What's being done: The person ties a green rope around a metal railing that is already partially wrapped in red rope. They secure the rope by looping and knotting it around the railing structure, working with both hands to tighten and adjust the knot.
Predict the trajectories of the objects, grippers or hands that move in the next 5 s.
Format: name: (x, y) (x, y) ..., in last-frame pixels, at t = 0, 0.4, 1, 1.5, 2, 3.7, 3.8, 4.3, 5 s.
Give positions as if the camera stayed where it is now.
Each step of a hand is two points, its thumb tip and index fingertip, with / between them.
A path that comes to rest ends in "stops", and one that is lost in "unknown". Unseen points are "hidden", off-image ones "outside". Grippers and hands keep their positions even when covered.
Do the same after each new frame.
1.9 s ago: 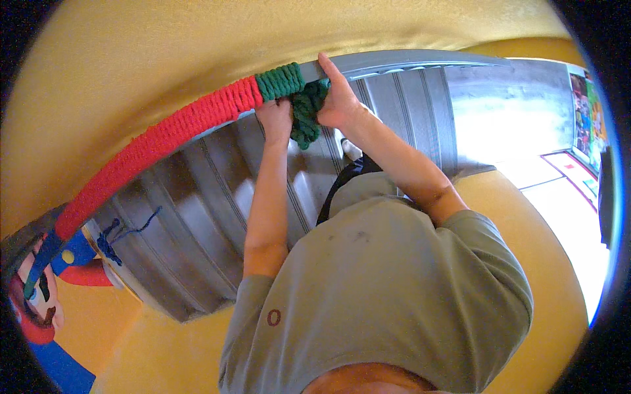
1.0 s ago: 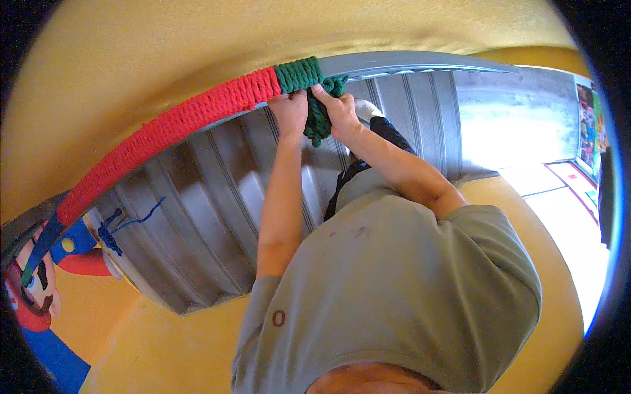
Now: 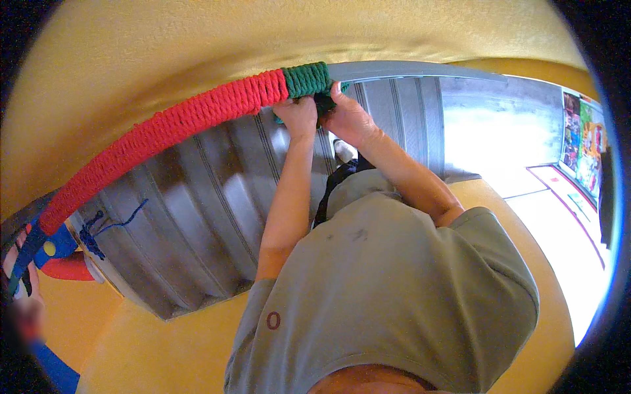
green rope bundle: (321, 102) (318, 104) (303, 89) (300, 73) (303, 61) (412, 118) (401, 101) (374, 134) (358, 119)
left hand: (306, 85)/(300, 80) (305, 89)/(301, 81) (310, 98)/(315, 92) (323, 77)/(309, 75) (326, 79)/(306, 70) (328, 81)/(309, 68) (327, 79)/(314, 65) (326, 81)/(354, 77) (361, 101)/(360, 89)
right hand: (333, 84)/(314, 88) (319, 92)/(317, 96) (321, 92)/(312, 95) (319, 94)/(307, 99) (319, 97)/(310, 98) (464, 105)/(430, 73) (410, 92)/(393, 70) (409, 143)/(378, 123) (357, 119)/(363, 97)

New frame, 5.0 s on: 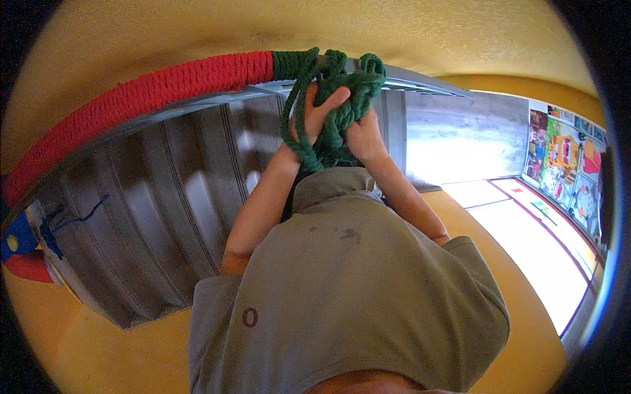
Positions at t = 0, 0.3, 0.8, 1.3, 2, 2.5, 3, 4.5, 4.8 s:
green rope bundle: (338, 110) (327, 127) (325, 130) (331, 133) (329, 131) (321, 132) (299, 121) (285, 91) (289, 72)
left hand: (345, 91)/(343, 83) (346, 113)/(347, 99) (342, 124)/(326, 111) (343, 126)/(322, 111) (339, 125)/(323, 110) (328, 133)/(317, 116) (301, 108)/(295, 98) (280, 77)/(288, 78) (277, 64)/(281, 60)
right hand: (337, 110)/(343, 92) (346, 152)/(341, 116) (338, 41)/(335, 31) (361, 68)/(357, 74) (355, 105)/(350, 102) (314, 108)/(321, 108) (292, 104)/(313, 99) (294, 80)/(289, 90) (299, 89)/(297, 91)

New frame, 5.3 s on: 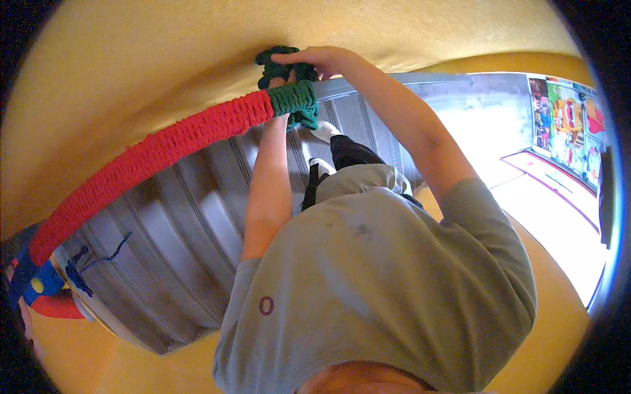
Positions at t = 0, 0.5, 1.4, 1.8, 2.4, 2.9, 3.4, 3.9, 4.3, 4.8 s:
green rope bundle: (286, 67) (294, 56) (542, 134) (543, 216) (340, 96) (367, 115) (339, 117) (367, 90) (367, 86) (359, 109)
left hand: (297, 77)/(292, 67) (298, 65)/(297, 48) (272, 77)/(282, 80) (312, 72)/(326, 71) (323, 122)/(328, 137) (317, 136)/(309, 121) (288, 87)/(285, 74) (301, 103)/(291, 96) (324, 89)/(319, 79) (333, 75)/(330, 68)
right hand: (285, 69)/(292, 68) (295, 66)/(300, 59) (575, 165)/(573, 133) (554, 209)/(566, 190) (340, 68)/(315, 76) (380, 90)/(353, 91) (354, 99)/(337, 103) (375, 80)/(357, 68) (391, 65)/(371, 55) (390, 95)/(380, 81)

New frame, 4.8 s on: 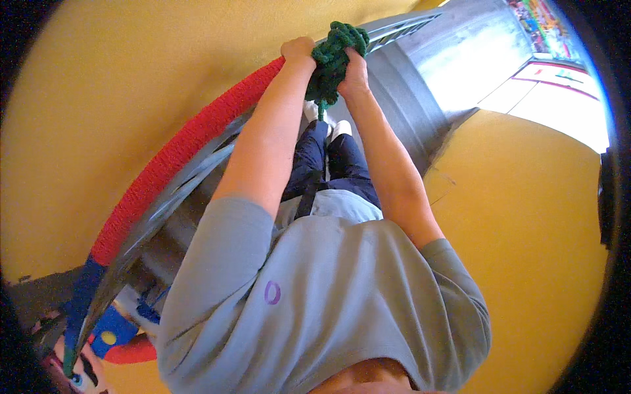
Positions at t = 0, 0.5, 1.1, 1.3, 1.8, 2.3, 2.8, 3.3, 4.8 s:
green rope bundle: (333, 61) (333, 80) (316, 95) (315, 92) (315, 85) (311, 106) (307, 103) (322, 114) (295, 94)
left hand: (310, 51)/(306, 48) (322, 59)/(303, 71) (316, 66)/(301, 70) (293, 84)/(286, 76) (281, 72)/(274, 66) (313, 72)/(296, 66) (301, 65)/(296, 62) (279, 78)/(271, 73) (281, 64)/(280, 61)
right hand: (348, 42)/(337, 37) (340, 73)/(336, 70) (320, 89)/(319, 93) (317, 89)/(316, 90) (320, 90)/(325, 91) (316, 109)/(317, 111) (317, 111)/(320, 112) (344, 111)/(339, 105) (292, 93)/(289, 87)

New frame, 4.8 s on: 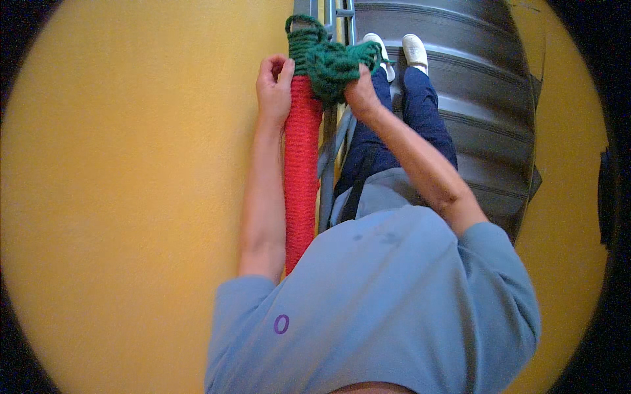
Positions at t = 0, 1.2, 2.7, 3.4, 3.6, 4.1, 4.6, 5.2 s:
green rope bundle: (337, 67) (325, 49) (332, 59) (336, 47) (331, 49) (339, 22) (374, 39) (348, 70)
left hand: (292, 60)/(287, 59) (296, 51)/(295, 41) (276, 58)/(276, 52) (287, 41)/(283, 33) (296, 34)/(294, 23) (316, 14)/(318, 6) (305, 49)/(295, 48) (279, 57)/(294, 54)
right hand: (334, 68)/(325, 66) (327, 49)/(316, 47) (327, 59)/(324, 50) (330, 47)/(328, 37) (326, 47)/(327, 36) (345, 22)/(339, 15) (371, 30)/(362, 29) (343, 71)/(341, 59)

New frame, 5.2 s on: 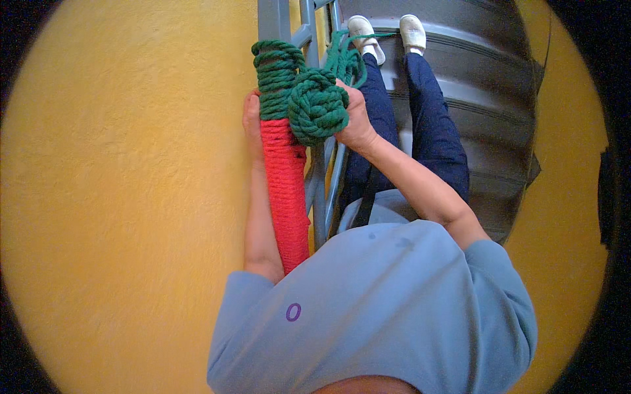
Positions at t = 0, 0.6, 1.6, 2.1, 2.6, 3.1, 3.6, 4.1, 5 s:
green rope bundle: (318, 103) (315, 92) (325, 65) (324, 80) (331, 53) (285, 63) (300, 71) (285, 92) (281, 84)
left hand: (255, 95)/(269, 87) (259, 87)/(265, 80) (263, 61)/(267, 55) (273, 64)/(269, 58) (262, 59)/(259, 57) (215, 65)/(216, 68) (220, 67)/(221, 65) (238, 73)/(237, 70) (209, 84)/(222, 79)
right hand: (313, 105)/(309, 92) (307, 98)/(303, 88) (314, 72)/(311, 61) (317, 76)/(316, 61) (322, 50)/(316, 45) (282, 63)/(273, 57) (296, 67)/(286, 58) (281, 94)/(280, 68) (285, 74)/(272, 61)

